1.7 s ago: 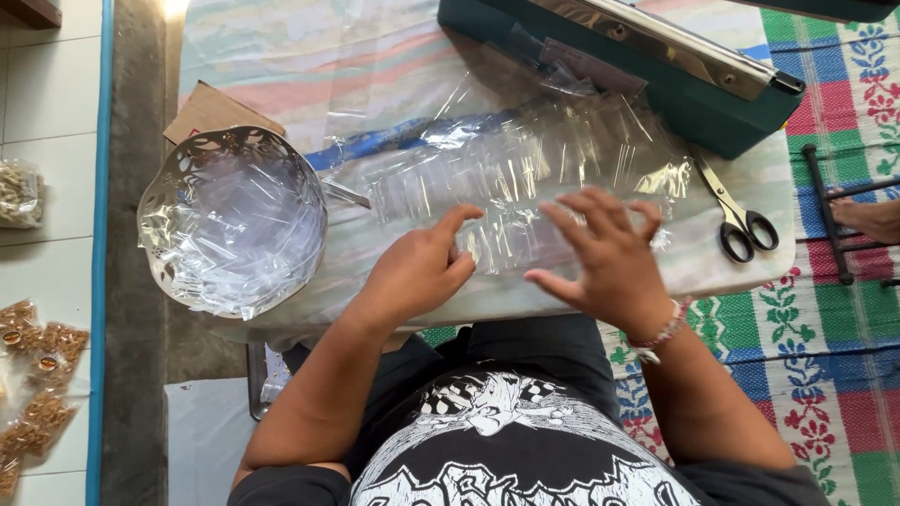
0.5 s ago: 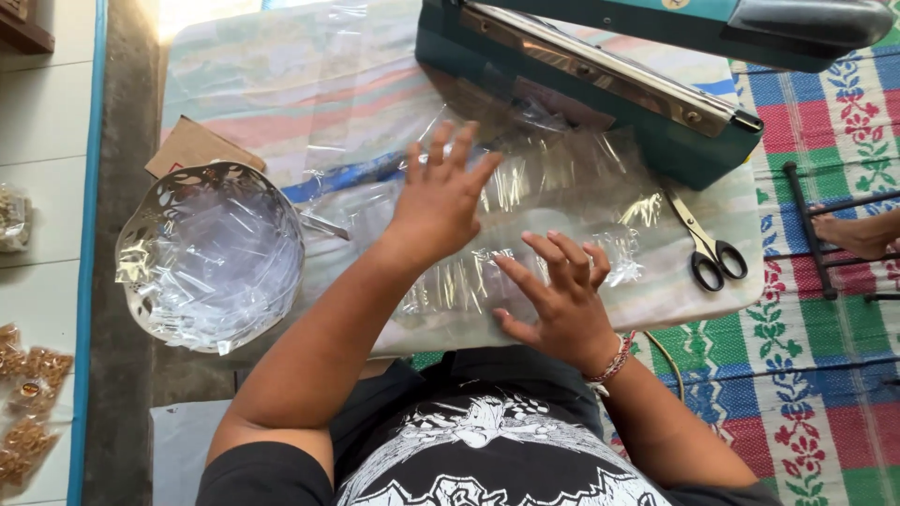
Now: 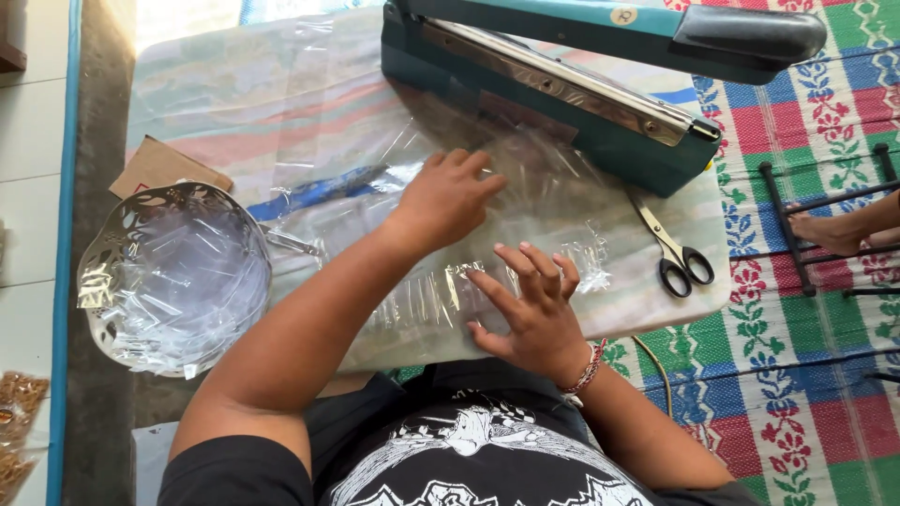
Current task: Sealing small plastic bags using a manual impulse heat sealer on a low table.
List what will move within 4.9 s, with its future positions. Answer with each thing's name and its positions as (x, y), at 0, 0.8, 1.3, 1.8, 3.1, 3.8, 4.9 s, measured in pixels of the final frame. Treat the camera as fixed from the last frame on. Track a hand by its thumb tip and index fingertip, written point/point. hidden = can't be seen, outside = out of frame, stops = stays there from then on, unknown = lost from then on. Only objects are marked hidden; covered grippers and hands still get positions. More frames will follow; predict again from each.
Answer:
clear plastic bag strip: (506, 162) (475, 149) (467, 139) (495, 188) (548, 147) (540, 157) (519, 201)
left hand: (477, 206)/(494, 188) (427, 161)/(431, 150) (428, 109)/(435, 110) (505, 190)/(504, 190) (555, 90)/(562, 107) (539, 166)/(535, 168) (484, 285)/(480, 289)
right hand: (471, 321)/(473, 272) (474, 320)/(474, 269) (472, 326)/(470, 271) (508, 297)/(507, 204) (660, 122)/(719, 72) (635, 170)/(700, 92) (607, 173)/(698, 100)

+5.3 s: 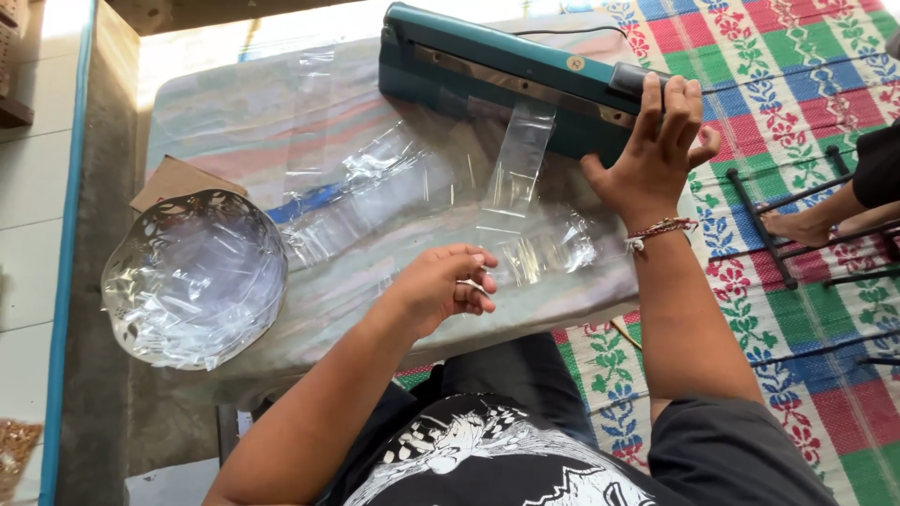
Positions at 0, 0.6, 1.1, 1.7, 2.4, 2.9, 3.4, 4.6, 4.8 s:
clear plastic bag strip: (516, 174) (519, 177) (525, 173) (467, 176) (500, 177) (520, 162) (526, 159) (503, 164) (502, 168)
left hand: (479, 260)/(494, 267) (490, 255)/(503, 263) (503, 256)/(516, 260) (446, 222)/(457, 230) (509, 113)/(517, 100) (537, 110)/(547, 104) (540, 106)/(551, 105) (463, 243)/(441, 232) (459, 250)/(436, 241)
right hand: (588, 154)/(653, 82) (615, 144)/(663, 68) (567, 158)/(557, 115) (486, 117)/(484, 84) (474, 270)/(454, 258) (592, 166)/(592, 146) (639, 40)/(663, 45) (635, 66)/(615, 62) (637, 66)/(616, 64)

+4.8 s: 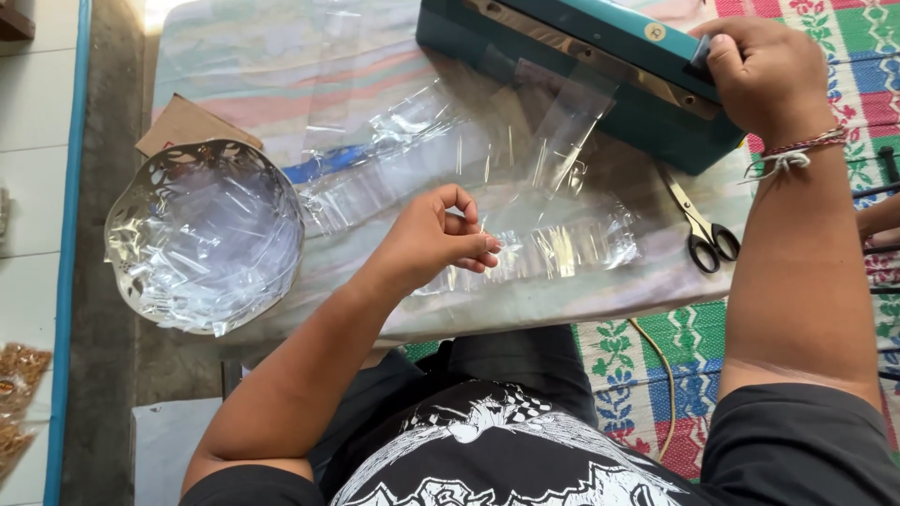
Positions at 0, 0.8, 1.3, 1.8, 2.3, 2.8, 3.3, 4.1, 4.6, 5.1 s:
clear plastic bag strip: (555, 155) (557, 165) (555, 182) (567, 178) (597, 244) (528, 268) (513, 265) (501, 266) hidden hidden
clear plastic bag strip: hidden hidden hidden hidden hidden hidden (551, 161) (525, 136) (517, 99) (574, 106)
left hand: (495, 241)/(471, 228) (492, 247)/(480, 237) (505, 250)/(504, 225) (524, 248)/(528, 229) (558, 288)/(566, 270) (419, 280)/(435, 272) (432, 270)/(424, 249) (454, 200)/(453, 186) (497, 106)/(501, 117) (599, 85)/(597, 100)
right hand: (724, 45)/(695, 38) (724, 37)/(713, 37) (741, 75)/(807, 26) (622, 145)/(644, 90) (594, 170)/(602, 154) (618, 215)/(627, 193) (593, 198)/(594, 186) (531, 185)/(539, 148) (518, 159)/(499, 128) (652, 120)/(649, 93)

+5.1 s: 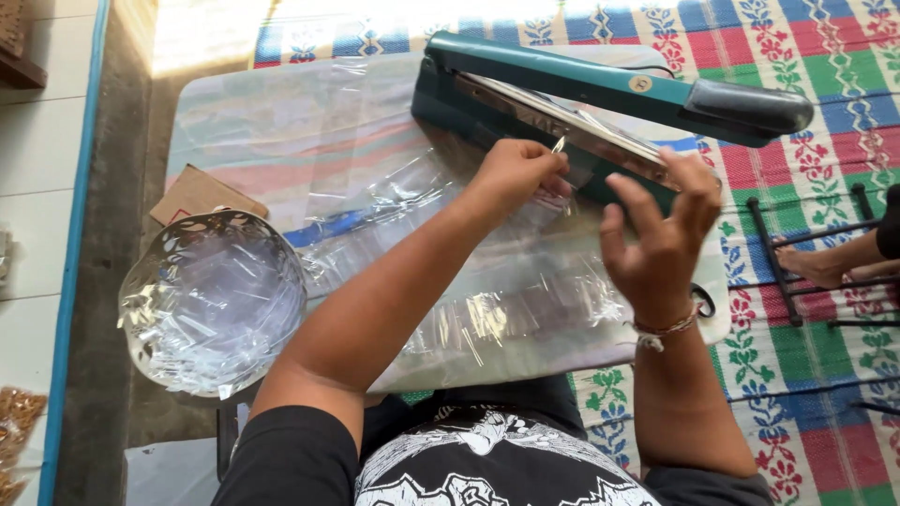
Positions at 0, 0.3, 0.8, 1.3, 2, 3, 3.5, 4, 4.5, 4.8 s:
clear plastic bag strip: (551, 176) (565, 174) (556, 187) (552, 192) (537, 220) (543, 205) (544, 218) (549, 230) (503, 199) (483, 222)
left hand: (572, 160)/(571, 171) (564, 152)/(573, 172) (560, 151)/(567, 171) (541, 224)/(537, 222) (492, 295)/(490, 293) (495, 299)/(495, 299) (507, 303)/(506, 301) (513, 306)/(516, 299) (472, 270)/(470, 270) (471, 178)/(486, 175)
right hand: (616, 201)/(612, 178) (711, 139)/(761, 85) (692, 130)/(704, 140) (691, 121)/(671, 120) (689, 125)/(661, 115) (704, 121)/(684, 109) (675, 171)/(729, 130) (569, 210)/(574, 169) (524, 192)/(517, 166) (504, 278)/(475, 295)

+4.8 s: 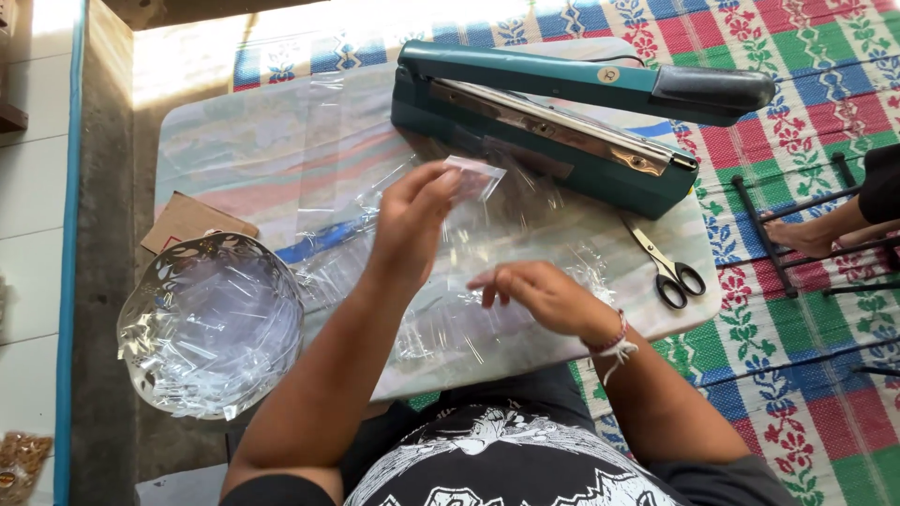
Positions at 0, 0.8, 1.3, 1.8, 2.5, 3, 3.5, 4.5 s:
clear plastic bag strip: (471, 218) (538, 185) (545, 176) (540, 186) (537, 199) (535, 203) (534, 202) (525, 211)
left hand: (455, 175)/(470, 171) (557, 141)/(560, 131) (555, 137)/(534, 125) (550, 135)/(524, 127) (515, 262)/(509, 226) (500, 304)/(493, 273) (491, 312)/(487, 283) (489, 286)/(498, 299)
right hand: (497, 271)/(471, 290) (673, 167)/(677, 150) (692, 93)/(719, 60) (668, 116)/(674, 106) (664, 106)/(642, 100) (667, 105)/(646, 99) (667, 103)/(648, 98) (676, 100)/(669, 97)

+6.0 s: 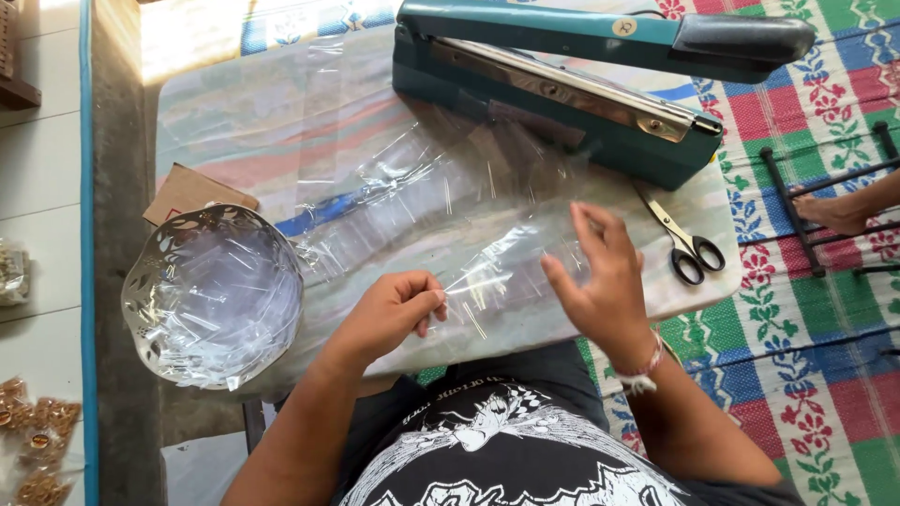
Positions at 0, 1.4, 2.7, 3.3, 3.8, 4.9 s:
clear plastic bag strip: (509, 260) (478, 282) (490, 288) hidden hidden hidden
clear plastic bag strip: hidden (512, 165) (517, 179) (540, 172) (552, 155) (544, 171)
left hand: (441, 295)/(443, 311) (412, 288)/(409, 292) (515, 220)/(520, 181) (553, 135)/(564, 154) (563, 110)/(573, 126) (537, 198)/(533, 201)
right hand: (542, 260)/(572, 205) (533, 255)/(549, 250) (527, 205)/(526, 211) (675, 112)/(685, 97) (690, 82)/(713, 49) (687, 73)/(678, 51)

